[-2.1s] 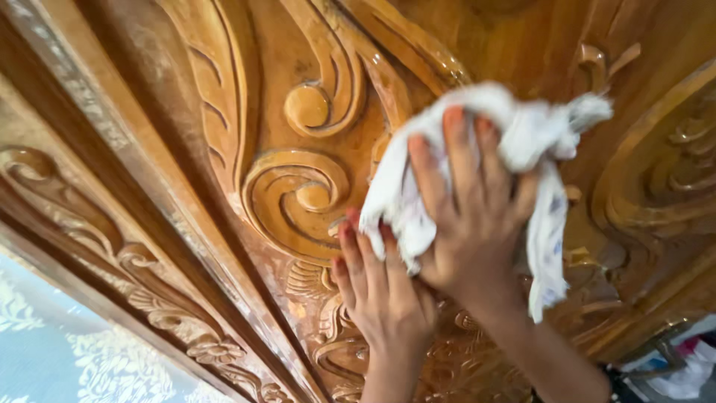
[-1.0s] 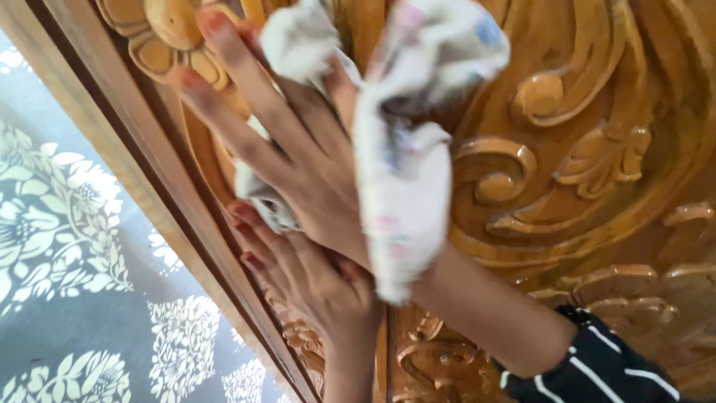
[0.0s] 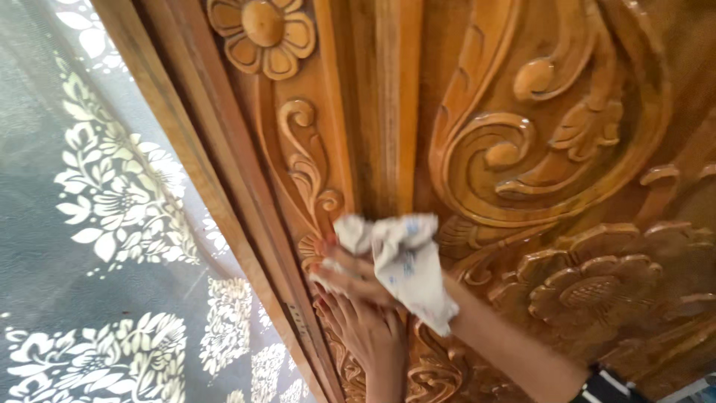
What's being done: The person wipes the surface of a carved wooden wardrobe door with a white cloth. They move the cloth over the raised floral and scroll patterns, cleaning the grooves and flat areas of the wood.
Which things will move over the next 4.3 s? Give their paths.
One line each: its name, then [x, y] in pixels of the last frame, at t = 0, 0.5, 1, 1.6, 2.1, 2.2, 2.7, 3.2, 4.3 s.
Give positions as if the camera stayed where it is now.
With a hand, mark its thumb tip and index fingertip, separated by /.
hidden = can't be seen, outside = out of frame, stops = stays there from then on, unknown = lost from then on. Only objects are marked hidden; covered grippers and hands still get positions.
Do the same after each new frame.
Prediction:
white cloth with floral print: [397, 260] [301, 78] [315, 66] [261, 22] [329, 210] [335, 242] [327, 212] [357, 320] [346, 348]
left hand: [387, 292]/[334, 275] [275, 177]/[219, 140] [309, 136]/[266, 82] [282, 60]/outside [330, 234]/[308, 216] [338, 260]/[317, 244] [323, 237]/[303, 215] [357, 334]/[343, 310] [353, 360]/[346, 341]
right hand: [352, 280]/[317, 266] [257, 55]/outside [356, 83]/outside [308, 69]/outside [339, 251]/[341, 216] [344, 280]/[346, 247] [332, 257]/[332, 215] [353, 351]/[364, 320] [351, 372]/[349, 356]

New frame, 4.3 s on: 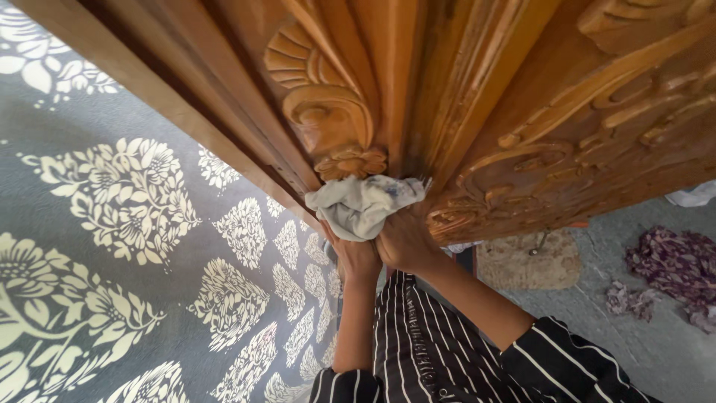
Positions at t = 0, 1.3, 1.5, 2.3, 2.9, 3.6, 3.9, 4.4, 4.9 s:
white cloth with floral print: [361, 204] [390, 214] [409, 181] [443, 89] [483, 134] outside [478, 152] [553, 163] hidden
left hand: [372, 214]/[359, 193] [399, 212]/[378, 194] [412, 187]/[389, 165] [437, 134]/[413, 93] [488, 171]/[460, 126] outside [476, 179]/[450, 142] [549, 220]/[534, 166] unknown
right hand: [374, 231]/[368, 214] [399, 220]/[396, 201] [421, 193]/[423, 172] [434, 122]/[444, 85] [463, 191]/[462, 159] outside [482, 177]/[480, 153] [540, 219]/[533, 175] unknown

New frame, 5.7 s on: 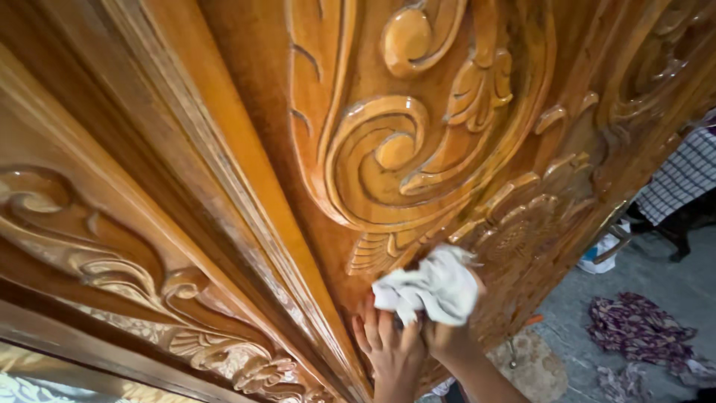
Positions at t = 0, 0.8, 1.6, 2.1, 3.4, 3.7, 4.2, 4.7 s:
white cloth with floral print: [431, 288] outside [527, 191] [597, 92] [675, 38] outside [684, 21] [665, 107]
left hand: [416, 311]/[412, 296] [579, 54]/outside [514, 233]/[505, 203] [579, 133]/[575, 95] [674, 52]/outside [700, 12]/outside [633, 135]/[619, 96] [585, 243]/[574, 207]
right hand: [422, 289]/[417, 267] [591, 58]/outside [534, 211]/[557, 167] [596, 92]/[671, 37] outside outside [647, 42]/outside [637, 95]/[653, 47]

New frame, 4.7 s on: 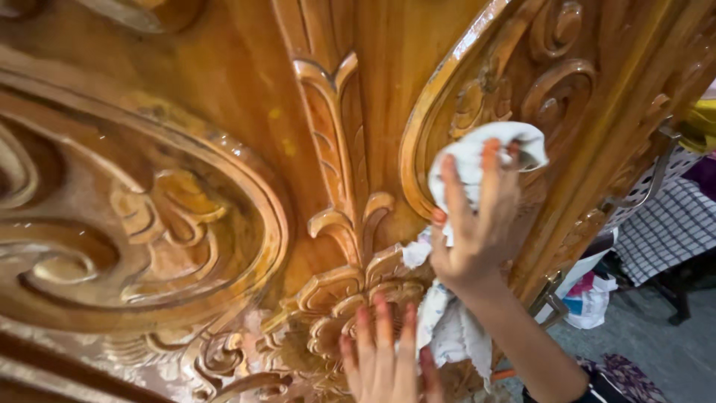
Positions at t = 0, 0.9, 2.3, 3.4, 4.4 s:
white cloth with floral print: [470, 218] [458, 204] [528, 100] [602, 114] [544, 185]
left hand: [421, 349]/[404, 307] [382, 225]/[361, 205] [530, 149]/[532, 62] [610, 143]/[584, 89] [572, 203]/[534, 183]
right hand: [446, 200]/[455, 150] [509, 91]/[560, 19] [581, 116]/[599, 36] [658, 57]/outside [595, 189]/[611, 161]

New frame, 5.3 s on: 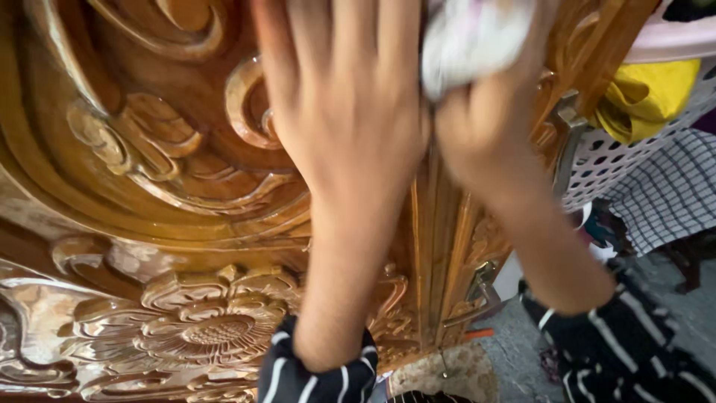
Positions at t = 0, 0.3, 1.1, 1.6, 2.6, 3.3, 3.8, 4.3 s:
white cloth with floral print: [472, 39] [462, 8] [438, 263] outside [477, 225] outside [571, 121] [527, 223]
left hand: [408, 61]/[389, 1] [404, 23]/outside [465, 279]/[431, 248] outside [499, 242]/[478, 204] outside [603, 137]/[621, 88] [541, 236]/[530, 195]

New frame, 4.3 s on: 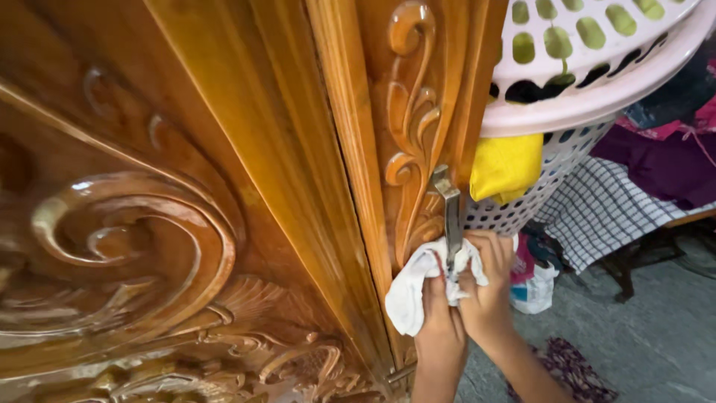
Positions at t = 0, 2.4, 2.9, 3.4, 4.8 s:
white cloth with floral print: [431, 280] [260, 239] [339, 329] [352, 353] [327, 379]
left hand: [447, 289]/[433, 250] [253, 252]/[215, 220] [346, 349]/[337, 331] [370, 372]/[357, 348] [335, 402]/[327, 390]
right hand: [456, 256]/[462, 237] [299, 225]/[316, 184] [340, 328]/[347, 305] [367, 358]/[357, 340] [325, 392]/[313, 385]

